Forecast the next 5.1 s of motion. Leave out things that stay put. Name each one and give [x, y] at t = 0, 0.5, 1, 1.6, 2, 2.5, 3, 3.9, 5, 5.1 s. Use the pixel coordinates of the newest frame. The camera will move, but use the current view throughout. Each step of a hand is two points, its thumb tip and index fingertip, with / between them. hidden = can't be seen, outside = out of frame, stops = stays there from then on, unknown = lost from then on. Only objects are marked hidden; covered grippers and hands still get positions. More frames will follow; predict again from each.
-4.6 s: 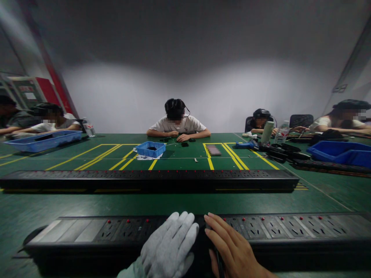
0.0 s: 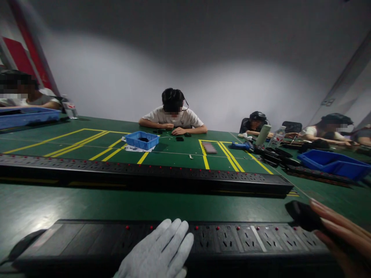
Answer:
black power plug with cable: hidden hidden [252, 213] [231, 236] [225, 246] stops
left hand: [187, 259]/[192, 236] [187, 266]/[192, 239] [182, 269]/[193, 243] [181, 266]/[192, 240] stops

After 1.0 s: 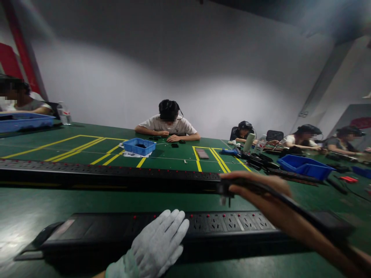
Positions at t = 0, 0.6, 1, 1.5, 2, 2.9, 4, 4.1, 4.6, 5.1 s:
black power plug with cable: [226, 188] [217, 215] [213, 225] stops
right hand: [236, 179]/[231, 172] [223, 217]/[213, 211] [224, 236]/[214, 226] stops

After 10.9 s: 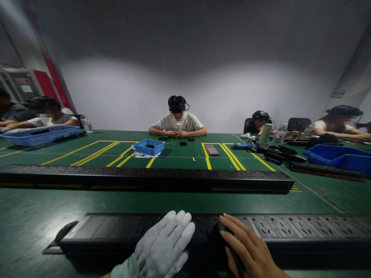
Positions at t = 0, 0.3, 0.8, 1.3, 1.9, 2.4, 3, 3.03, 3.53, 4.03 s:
black power plug with cable: [220, 231] [220, 231] [220, 231] [221, 231] [220, 231] [220, 231] [220, 231] [220, 231] [224, 223] [211, 226]
right hand: [238, 245]/[221, 234] [236, 242]/[220, 232] [237, 244]/[220, 232] [237, 245]/[220, 233] [238, 244]/[220, 232] [238, 244]/[221, 233] [236, 242]/[221, 233] [236, 242]/[221, 233] [232, 227]/[224, 222] [222, 245]/[209, 238]

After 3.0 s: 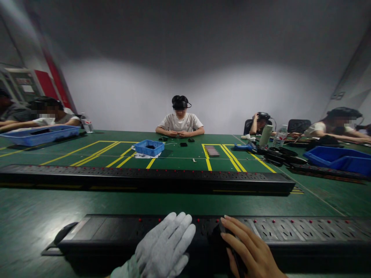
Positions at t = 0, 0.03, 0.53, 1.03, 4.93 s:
black power plug with cable: [221, 233] [221, 233] [225, 225] [212, 229] [204, 233]
left hand: [184, 248]/[194, 228] [184, 249]/[194, 228] [184, 248]/[193, 227] [184, 245]/[193, 227] [148, 269]/[159, 268]
right hand: [237, 245]/[222, 235] [237, 245]/[222, 236] [233, 229]/[225, 224] [224, 248]/[210, 241] [219, 247]/[200, 235]

